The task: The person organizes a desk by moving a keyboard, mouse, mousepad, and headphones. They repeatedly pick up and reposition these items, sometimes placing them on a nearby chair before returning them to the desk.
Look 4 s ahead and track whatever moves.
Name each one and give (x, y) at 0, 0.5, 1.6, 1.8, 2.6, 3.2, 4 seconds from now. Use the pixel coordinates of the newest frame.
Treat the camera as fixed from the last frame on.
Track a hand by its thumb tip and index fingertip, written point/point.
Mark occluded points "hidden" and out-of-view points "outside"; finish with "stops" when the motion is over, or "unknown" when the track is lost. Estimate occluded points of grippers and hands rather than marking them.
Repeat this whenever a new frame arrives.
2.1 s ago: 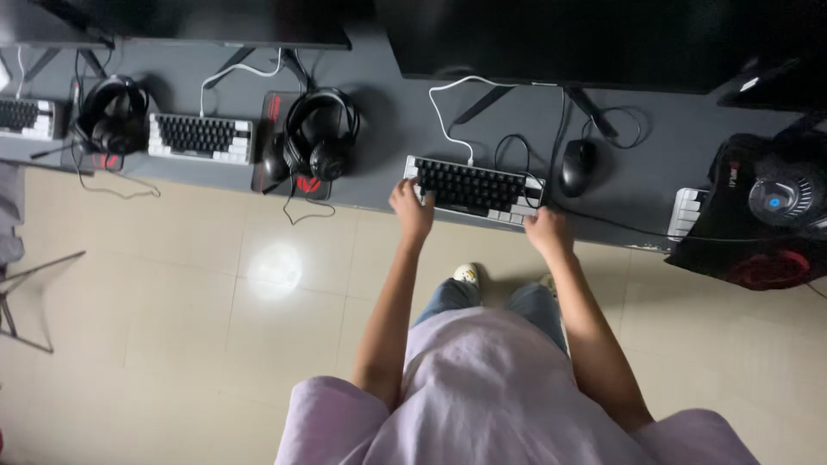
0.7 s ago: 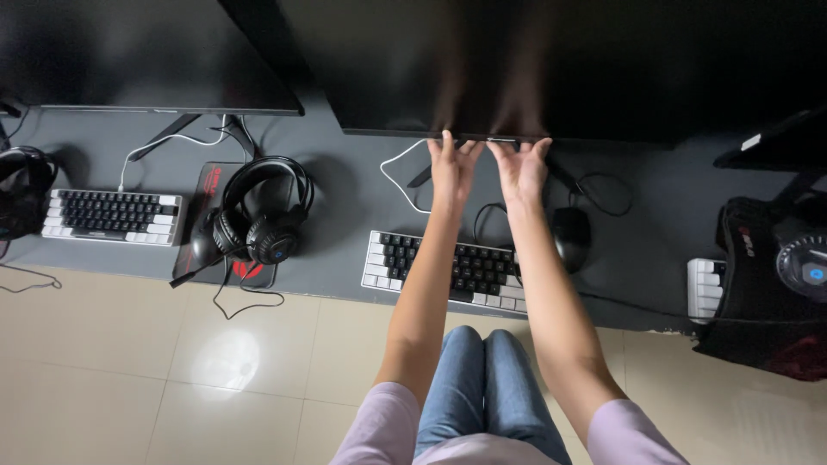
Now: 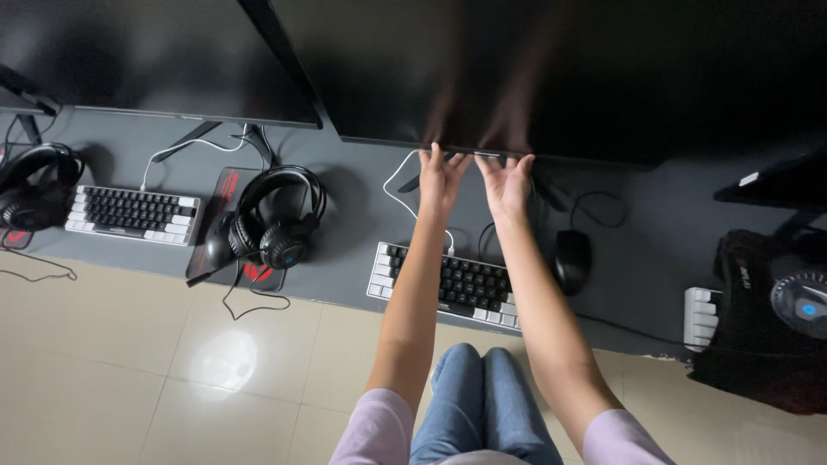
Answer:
black and white keyboard: (455, 285) (455, 285) (421, 289) (417, 287) stops
black monitor: (498, 78) (489, 153) stops
black mousepad with red logo: (762, 338) (762, 338) (762, 338) (762, 338) (762, 338) (762, 338) (751, 367)
left hand: (434, 143)/(433, 135) (424, 215)/(426, 210) (366, 288)/(358, 277) (363, 287)/(354, 275) (363, 290)/(350, 272) (389, 298)/(371, 269) (705, 368)/(710, 330)
right hand: (535, 154)/(516, 132) (501, 236)/(491, 228) (481, 310)/(503, 296) (477, 307)/(498, 293) (475, 298)/(496, 284) (476, 303)/(501, 286) (802, 406)/(818, 400)

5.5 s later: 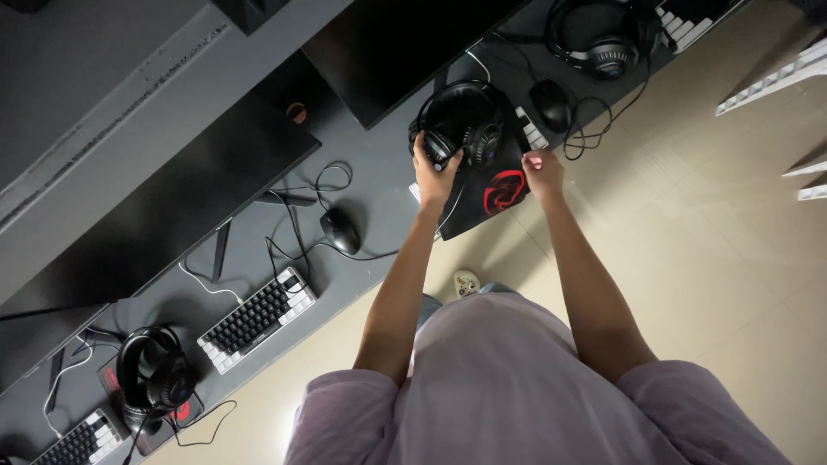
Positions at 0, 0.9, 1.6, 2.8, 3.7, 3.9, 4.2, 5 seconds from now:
black wired mouse: (340, 230) (340, 230) hidden (328, 223) (377, 188) (369, 201) (341, 222) (329, 231)
black mousepad with red logo: (481, 181) (500, 141) (339, 265) (267, 294) (359, 250) (355, 246) (347, 247) (329, 245)
left hand: (460, 153)/(419, 131) (455, 150)/(415, 130) (309, 277)/(300, 268) (247, 311)/(240, 306) (320, 245)/(304, 240) (315, 251)/(295, 242) (301, 255)/(281, 244) (347, 306)/(338, 290)
right hand: (523, 157)/(527, 155) (541, 108)/(540, 113) (340, 232)/(355, 227) (319, 245)/(322, 229) (372, 203)/(388, 194) (365, 217)/(379, 201) (342, 245)/(351, 228) (330, 260)/(332, 234)

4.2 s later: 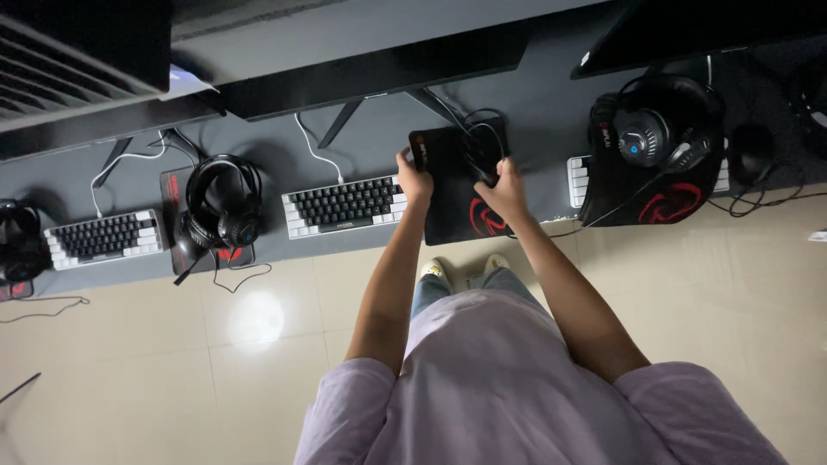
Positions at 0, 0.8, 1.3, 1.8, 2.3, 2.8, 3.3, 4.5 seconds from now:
black wired mouse: (482, 158) (461, 160) (454, 167) stops
black mousepad with red logo: (461, 183) (455, 173) (447, 171) stops
left hand: (419, 168)/(407, 148) (444, 239)/(445, 220) (422, 238)/(420, 226) (417, 230)/(415, 226) (426, 234)/(427, 231) (426, 235)/(427, 237) (430, 234)/(429, 236) (307, 229)/(272, 226)
right hand: (479, 181)/(498, 169) (453, 188)/(473, 164) (499, 177)/(508, 169) (495, 182)/(502, 182) (498, 187)/(502, 186) (503, 190)/(506, 187) (468, 237)/(468, 228) (387, 206)/(397, 178)

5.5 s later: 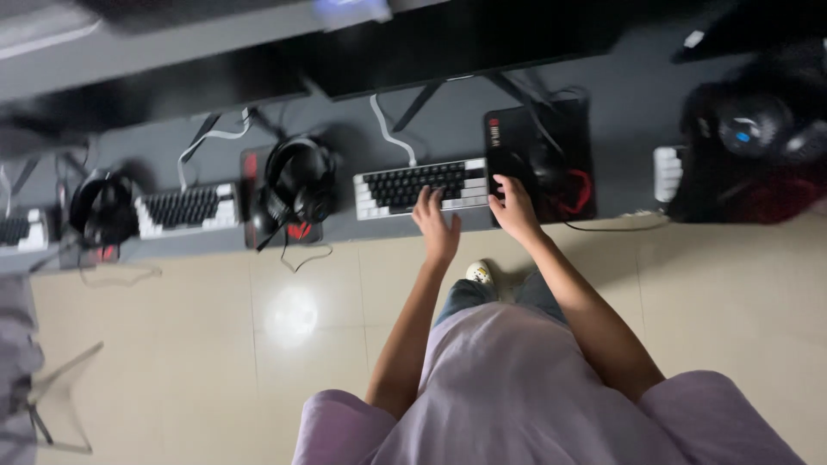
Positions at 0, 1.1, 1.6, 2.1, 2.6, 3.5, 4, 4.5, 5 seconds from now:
black wired mouse: (547, 165) (547, 165) (547, 165) (547, 165) (529, 164) (517, 168) (523, 129) (510, 158) (514, 185)
black headphones with microphone: (769, 116) (749, 103) (687, 116) (607, 139) (585, 144) (581, 151) (590, 151) (582, 146) (587, 153)
left hand: (453, 215)/(434, 188) (770, 138)/(741, 95) (704, 168)/(670, 142) (573, 196)/(571, 161) (540, 201)/(538, 162) (546, 184)/(534, 154) (535, 158)/(536, 137) (536, 166)/(532, 133) (629, 158)/(632, 143)
right hand: (489, 196)/(495, 175) (789, 135)/outside (707, 151)/(770, 133) (624, 173)/(675, 144) (599, 178)/(642, 153) (603, 185)/(639, 155) (606, 187)/(641, 162) (596, 184)/(631, 157) (627, 194)/(654, 148)

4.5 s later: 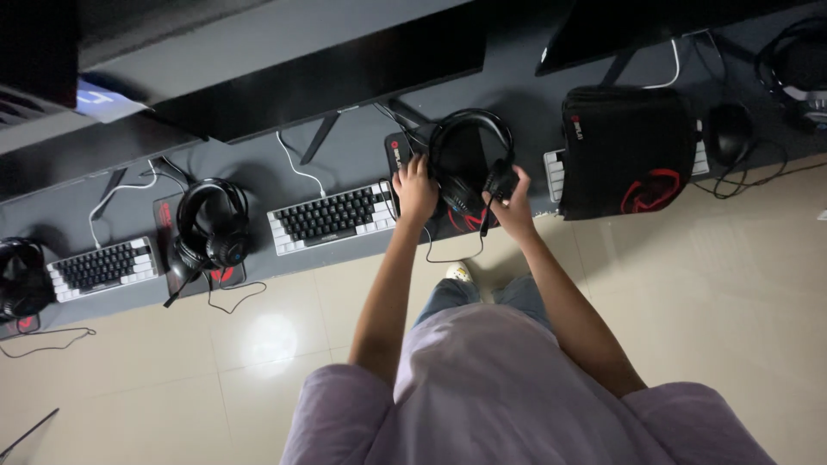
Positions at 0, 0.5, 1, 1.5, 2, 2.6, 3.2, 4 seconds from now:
black wired mouse: (411, 177) (429, 201) stops
stack of black mousepads: (627, 152) (627, 152) (631, 158) (618, 160) (692, 163) outside outside outside
left hand: (433, 183)/(423, 153) (481, 176)/(481, 162) (583, 183)/(573, 167) (571, 169)/(548, 160) (623, 147)/(618, 153) outside outside outside/(826, 56)
right hand: (485, 194)/(512, 166) (511, 201)/(526, 156) (649, 173)/(667, 150) (662, 161)/(673, 160) (774, 117)/(772, 113) outside outside outside

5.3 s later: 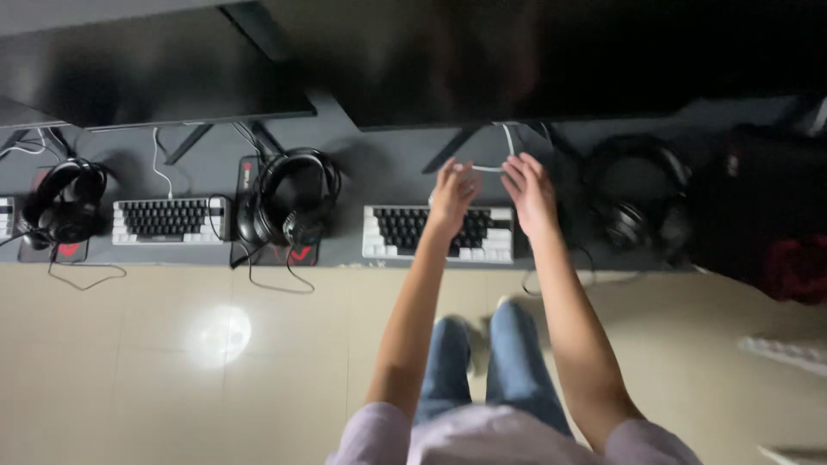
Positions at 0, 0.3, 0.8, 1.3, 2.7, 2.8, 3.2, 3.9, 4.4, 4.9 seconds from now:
black monitor: (510, 58) (509, 47) (496, 39) (462, 30) (476, 83) (476, 83) (476, 83) (477, 54) stops
left hand: (456, 171)/(456, 158) (460, 126)/(455, 109) (441, 120)/(451, 115) (412, 111)/(423, 96) (387, 232)/(390, 225) (384, 242)/(386, 233) (413, 197)/(417, 192) (401, 101)/(421, 85) (413, 93)/(415, 98) (408, 110)/(415, 112)
right hand: (528, 165)/(522, 154) (553, 122)/(536, 99) (549, 116)/(524, 94) (515, 101)/(487, 80) (501, 252)/(505, 236) (500, 267)/(508, 245) (500, 201)/(501, 191) (553, 83)/(525, 66) (553, 90)/(514, 92) (547, 103)/(522, 96)

